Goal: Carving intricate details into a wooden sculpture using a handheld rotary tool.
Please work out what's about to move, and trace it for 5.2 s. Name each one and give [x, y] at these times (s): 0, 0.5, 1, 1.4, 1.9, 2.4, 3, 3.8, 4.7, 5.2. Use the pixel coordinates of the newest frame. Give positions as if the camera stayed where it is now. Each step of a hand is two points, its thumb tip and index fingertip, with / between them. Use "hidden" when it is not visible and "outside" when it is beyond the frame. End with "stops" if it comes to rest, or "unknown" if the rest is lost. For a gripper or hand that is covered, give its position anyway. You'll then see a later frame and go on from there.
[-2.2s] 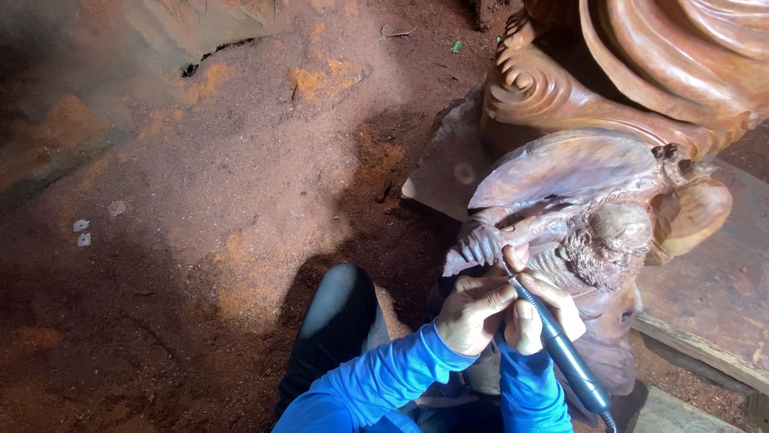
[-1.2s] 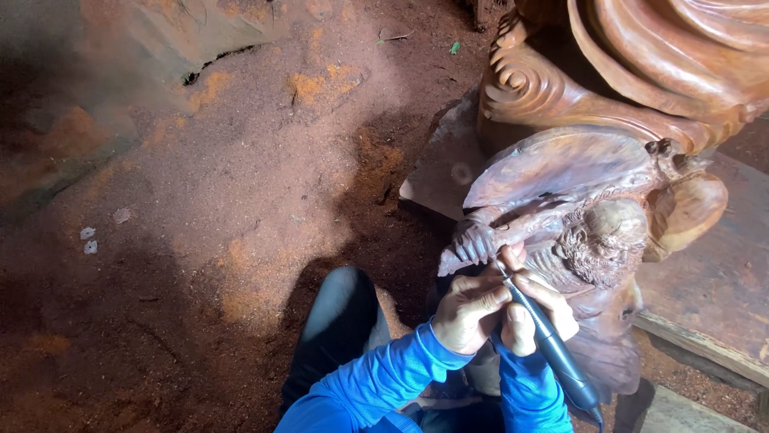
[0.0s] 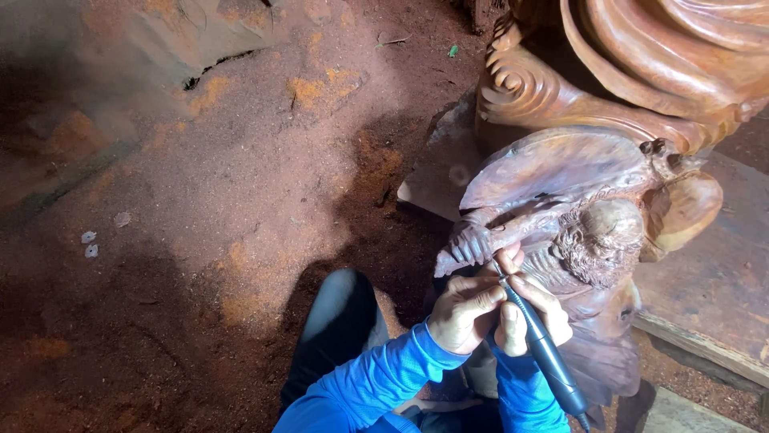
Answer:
left hand: [500, 296]/[513, 287] [499, 296]/[514, 288] [501, 303]/[517, 297] [495, 294]/[507, 287] [495, 291]/[517, 260] [493, 292]/[513, 277] [496, 293]/[506, 285] [499, 292]/[507, 294] [498, 291]/[504, 294] [499, 289]/[508, 288]
right hand: [508, 305]/[519, 279] [506, 302]/[517, 278] [512, 336]/[515, 286] [496, 317]/[512, 277] [494, 314]/[509, 273] [494, 314]/[508, 273] [499, 315]/[512, 275] [501, 323]/[511, 278] stops

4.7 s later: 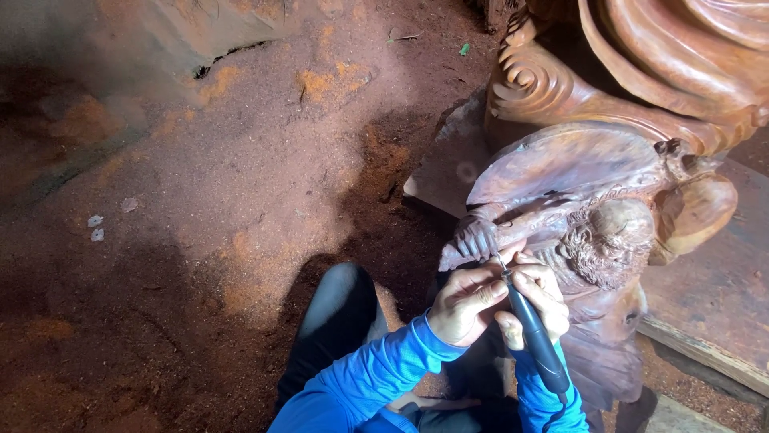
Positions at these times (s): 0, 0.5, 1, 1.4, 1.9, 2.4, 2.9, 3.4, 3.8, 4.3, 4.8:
black corded handheld rotary tool: [535, 332] [534, 332] [539, 347] [540, 344] [542, 344] [545, 345] [517, 346] [510, 340] [510, 318] stops
left hand: [502, 289]/[507, 292] [503, 288]/[512, 287] [506, 300]/[514, 304] [499, 295]/[504, 283] [500, 292]/[505, 291] [499, 297]/[507, 292] [495, 305]/[516, 297] [502, 301]/[518, 298] [489, 284]/[508, 256] [488, 281]/[509, 269] [491, 281]/[511, 269]
right hand: [500, 321]/[514, 276] [500, 321]/[515, 274] [504, 317]/[521, 282] [504, 302]/[515, 274] [509, 300]/[516, 278] [506, 311]/[514, 280] [489, 351]/[512, 301] [516, 374]/[519, 313] [502, 345]/[515, 303] stops

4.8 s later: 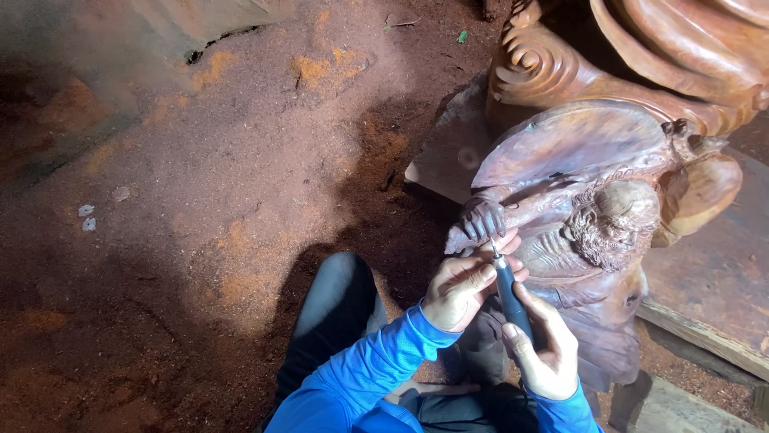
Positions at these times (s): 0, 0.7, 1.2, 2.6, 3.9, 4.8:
black corded handheld rotary tool: [513, 307] [515, 307] [513, 306] [507, 309] [506, 333] [459, 332]
left hand: [492, 271]/[512, 260] [494, 272]/[513, 250] [492, 273]/[512, 254] [486, 274]/[509, 268] [494, 296]/[517, 292] [447, 296]/[468, 297]
right hand: [508, 334]/[519, 289] [508, 333]/[521, 291] [507, 332]/[519, 290] [500, 333]/[512, 295] [499, 352]/[521, 319] [447, 354]/[468, 308]

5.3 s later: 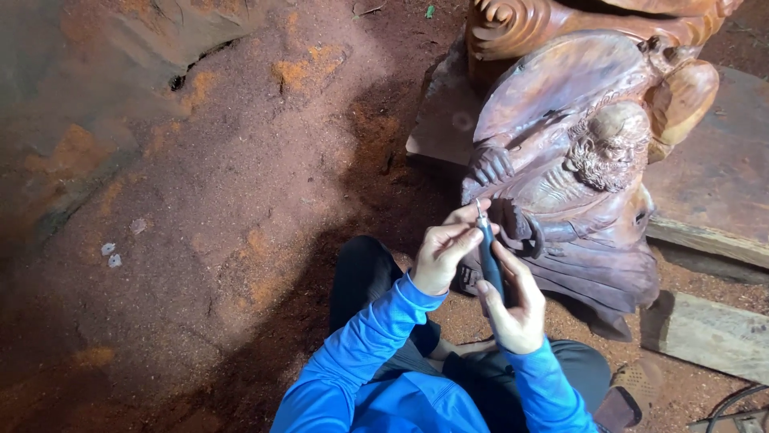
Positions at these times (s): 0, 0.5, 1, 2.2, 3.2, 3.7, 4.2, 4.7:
black corded handheld rotary tool: [490, 265] [498, 262] [500, 259] [503, 282] [643, 202] [633, 193] stops
left hand: [483, 233]/[495, 229] [486, 232]/[492, 232] [486, 231]/[492, 230] [494, 252]/[515, 247] [609, 167]/[617, 163] [591, 159]/[601, 154] stops
right hand: [477, 284]/[493, 245] [489, 280]/[491, 243] [491, 273]/[494, 239] [494, 310]/[509, 268] [643, 210]/[633, 189] [632, 200]/[623, 177] [632, 198]/[623, 176] [632, 208]/[624, 185]

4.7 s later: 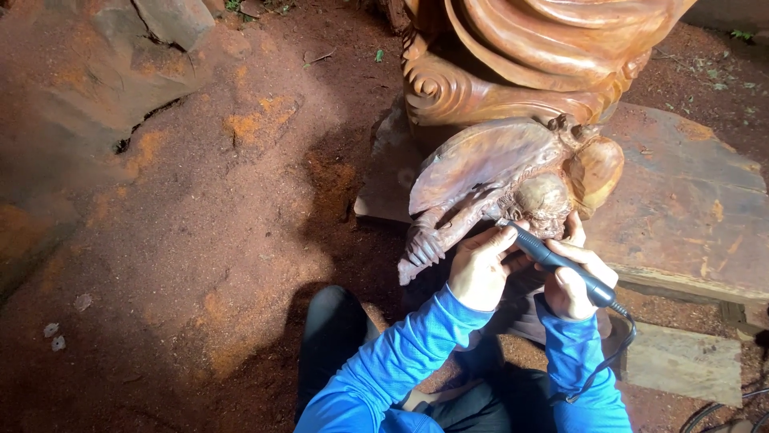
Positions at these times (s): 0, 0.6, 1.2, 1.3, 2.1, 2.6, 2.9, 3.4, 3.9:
black corded handheld rotary tool: [561, 262] [566, 264] [567, 266] [568, 270] [574, 275] [565, 332] [510, 409] outside [460, 363]
left hand: [516, 231]/[524, 224] [516, 228]/[523, 223] [519, 227]/[531, 221] [517, 229]/[531, 224] [520, 240]/[535, 234] [538, 278]/[550, 274] [497, 366]/[518, 369] [466, 402]/[480, 405] [452, 342]/[471, 330]
right hand: [562, 271]/[552, 247] [560, 270]/[553, 246] [563, 276]/[561, 246] [562, 272]/[557, 246] [570, 283]/[566, 257] [551, 359]/[563, 306] outside/[503, 398] outside/[464, 419] [449, 386]/[467, 342]

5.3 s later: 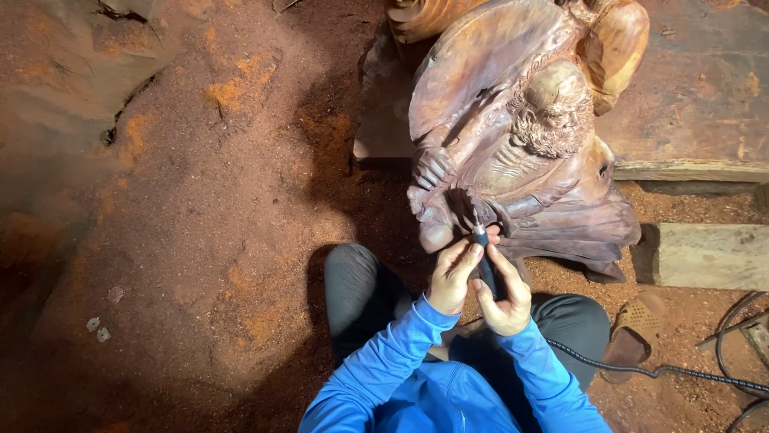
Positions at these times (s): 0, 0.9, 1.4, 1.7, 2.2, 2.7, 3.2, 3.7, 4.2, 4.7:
black corded handheld rotary tool: [488, 269] [496, 271] [496, 273] [509, 268] [505, 265] [507, 265] [508, 265] [501, 273] [618, 304] [646, 302]
left hand: [485, 241]/[497, 242] [487, 244]/[500, 246] [492, 248]/[504, 257] [489, 245]/[502, 249] [488, 239]/[499, 244] [488, 247]/[501, 243] [488, 243]/[499, 237] [488, 250]/[497, 243] [463, 318]/[455, 339] [461, 340]/[463, 330]
right hand: [477, 281]/[491, 247] [482, 281]/[492, 253] [487, 288]/[497, 258] [509, 288]/[495, 252] [504, 281]/[489, 247] [512, 285]/[493, 253] [509, 285]/[492, 250] [504, 290]/[493, 253] [598, 319]/[613, 298] [616, 298]/[617, 309]

